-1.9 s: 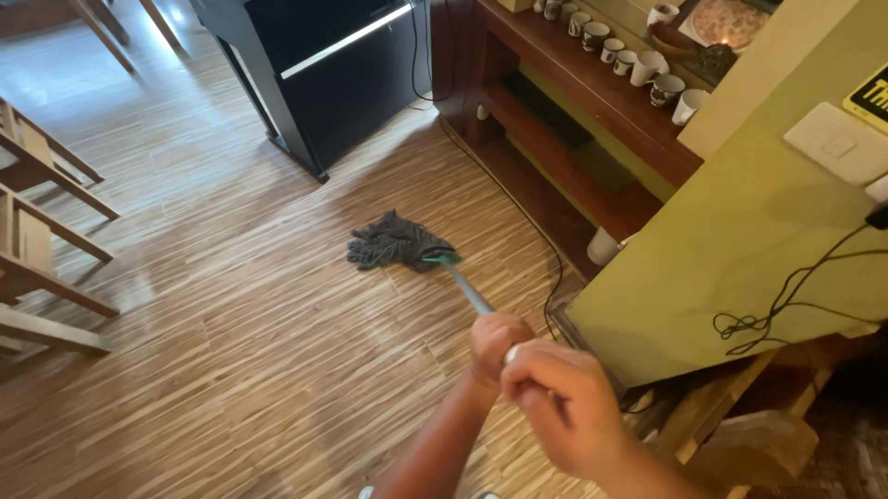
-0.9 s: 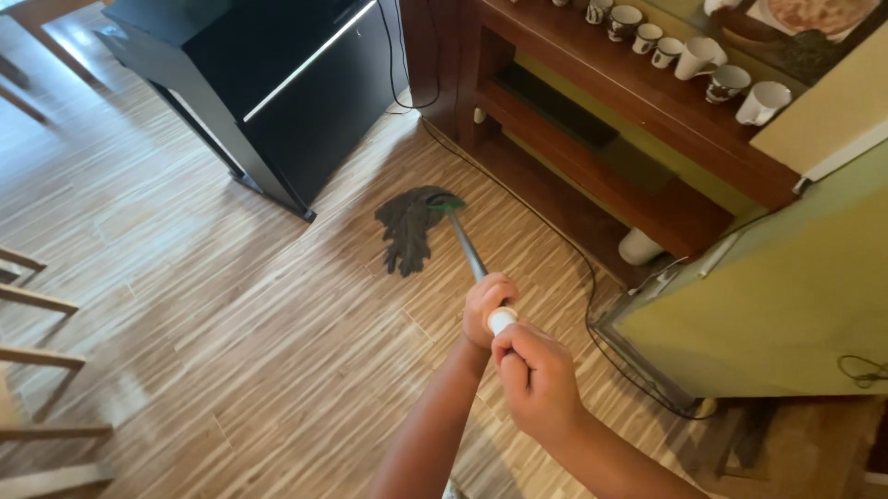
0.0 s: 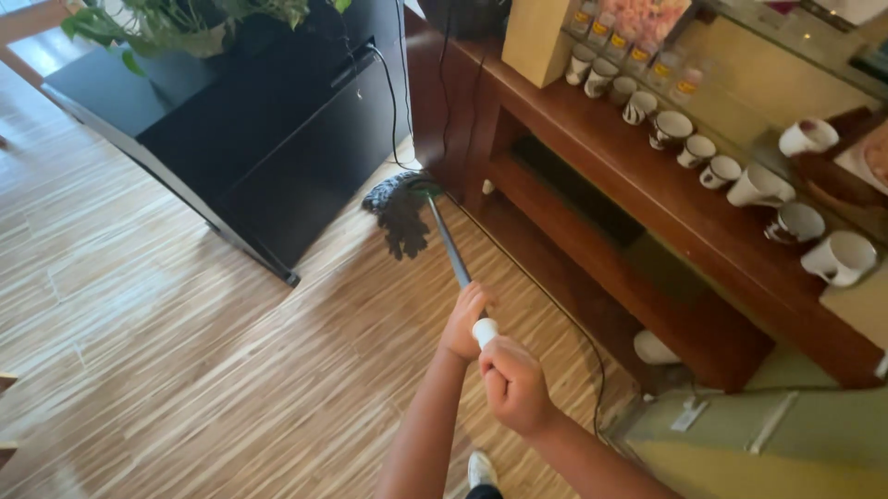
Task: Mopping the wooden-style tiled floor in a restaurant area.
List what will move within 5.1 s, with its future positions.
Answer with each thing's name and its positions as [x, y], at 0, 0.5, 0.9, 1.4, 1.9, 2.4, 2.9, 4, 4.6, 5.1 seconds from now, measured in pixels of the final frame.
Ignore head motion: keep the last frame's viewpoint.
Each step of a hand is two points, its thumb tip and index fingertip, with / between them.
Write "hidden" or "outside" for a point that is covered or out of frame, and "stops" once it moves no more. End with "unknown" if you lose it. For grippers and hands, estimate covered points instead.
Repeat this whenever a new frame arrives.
gray string mop with metal handle: [451, 249] [438, 262] [434, 402] outside [452, 346] [433, 257] [440, 339] outside [473, 308] [463, 347]
left hand: [500, 324]/[493, 307] [479, 341]/[462, 322] [506, 457]/[477, 446] outside [483, 422]/[458, 410] [473, 324]/[458, 310] [476, 402]/[467, 406] outside [493, 343]/[485, 341] [486, 378]/[482, 367]
right hand: [492, 363]/[491, 372] [458, 382]/[457, 389] outside outside outside [454, 361]/[456, 365] [457, 496]/outside outside [497, 399]/[497, 408] [495, 447]/[494, 458]

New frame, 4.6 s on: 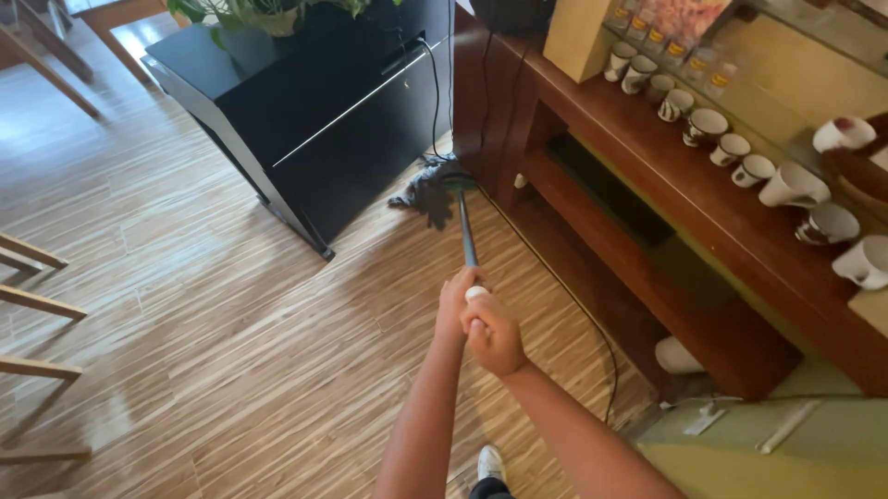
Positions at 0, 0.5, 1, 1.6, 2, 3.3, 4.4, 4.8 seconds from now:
gray string mop with metal handle: [468, 241] [453, 273] outside outside outside outside outside outside
left hand: [487, 285]/[480, 283] [475, 315]/[472, 304] outside outside outside outside outside outside
right hand: [473, 313]/[472, 323] [465, 357]/[464, 368] outside unknown

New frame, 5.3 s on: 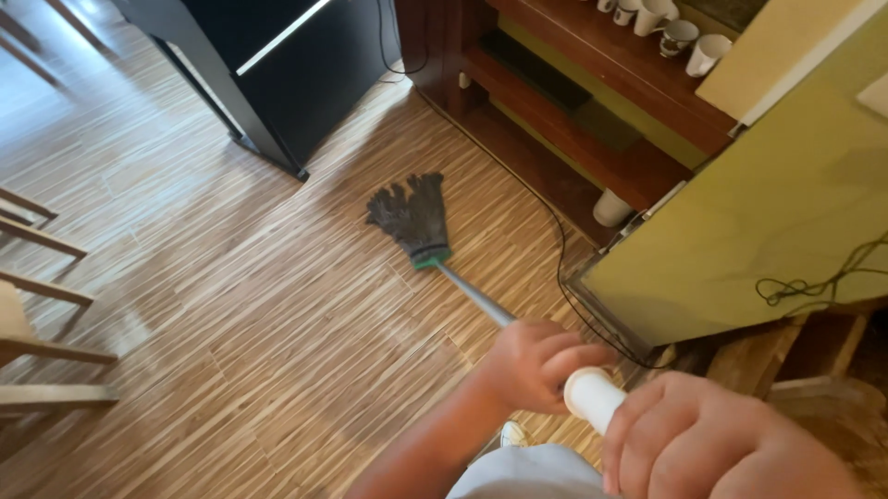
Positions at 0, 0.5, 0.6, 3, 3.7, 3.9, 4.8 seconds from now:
gray string mop with metal handle: [480, 299] [498, 266] [500, 253] [474, 254] [437, 183] [435, 174] [415, 202]
left hand: [606, 391]/[603, 349] [601, 348]/[586, 331] [591, 333]/[577, 318] [518, 283]/[505, 289] [467, 229]/[462, 227] [471, 225]/[466, 224] [472, 243]/[461, 248]
right hand: outside [658, 379]/[652, 409] [664, 377]/[668, 392] unknown

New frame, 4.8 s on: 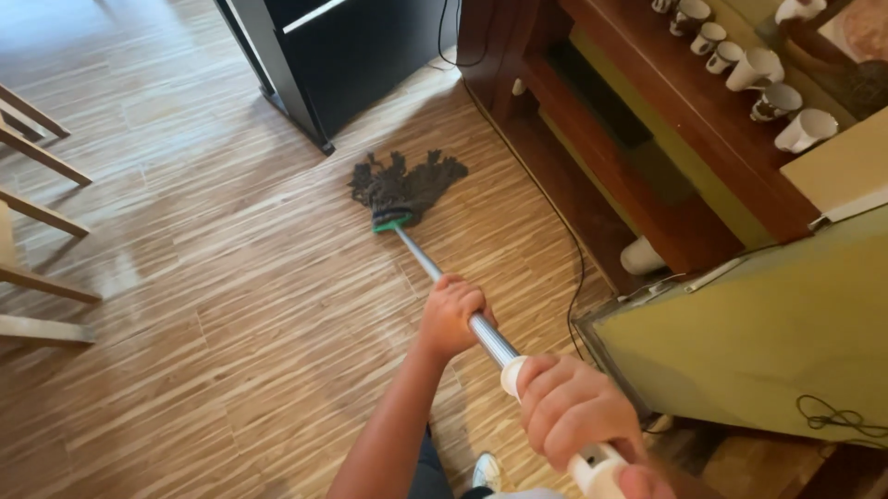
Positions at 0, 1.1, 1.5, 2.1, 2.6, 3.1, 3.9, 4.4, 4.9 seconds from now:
gray string mop with metal handle: [430, 269] [380, 185] [445, 277] [625, 461] [604, 364] [542, 232] [573, 340] outside [586, 381]
left hand: [489, 310]/[475, 315] [408, 238]/[411, 215] [491, 302]/[489, 286] outside/[652, 497] [600, 408]/[598, 397] [528, 287]/[527, 249] [591, 393]/[589, 387] outside [572, 414]/[570, 407]
right hand: [626, 484]/[564, 464] [412, 266]/[407, 274] outside/[566, 494] outside outside [557, 324]/[537, 327] outside outside outside

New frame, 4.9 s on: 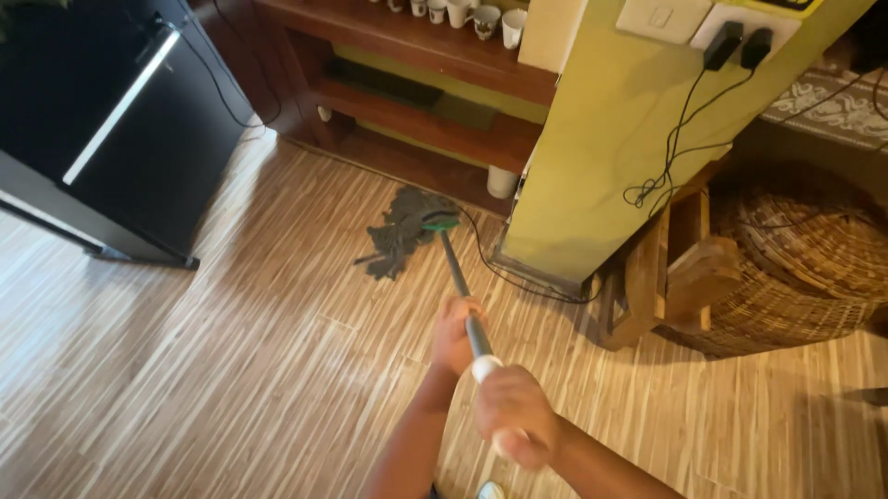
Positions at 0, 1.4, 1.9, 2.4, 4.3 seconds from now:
gray string mop with metal handle: [461, 286] [442, 364] [372, 274] [288, 258] [128, 294]
left hand: [485, 321]/[481, 317] [484, 448]/[466, 442] [383, 347]/[375, 347] [310, 309]/[304, 308] [196, 355]/[184, 350]

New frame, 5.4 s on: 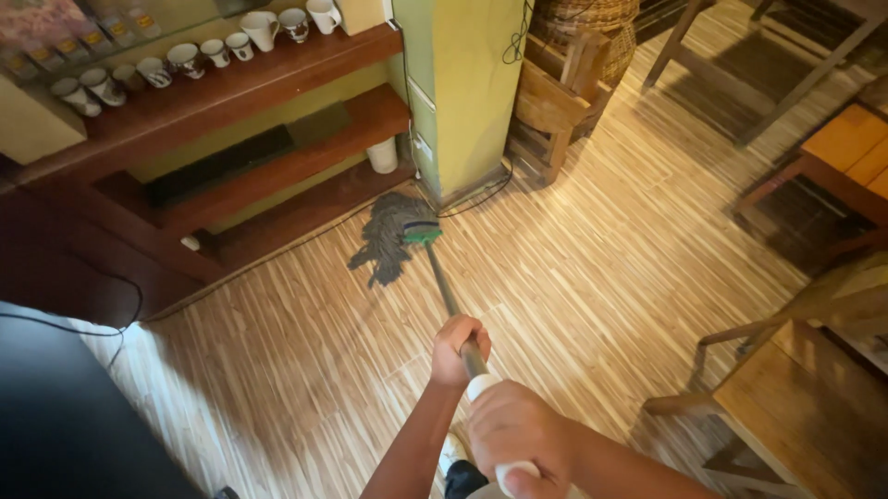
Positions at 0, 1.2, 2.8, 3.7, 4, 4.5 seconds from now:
gray string mop with metal handle: [448, 295] [387, 365] [281, 329] [249, 306] [176, 335] [277, 316]
left hand: [482, 331]/[479, 333] [425, 389]/[419, 392] [334, 379]/[316, 383] [322, 339]/[318, 345] [312, 361]/[295, 370] [336, 358]/[324, 359]
right hand: [506, 480]/[505, 472] outside outside [141, 464]/[177, 470] outside outside

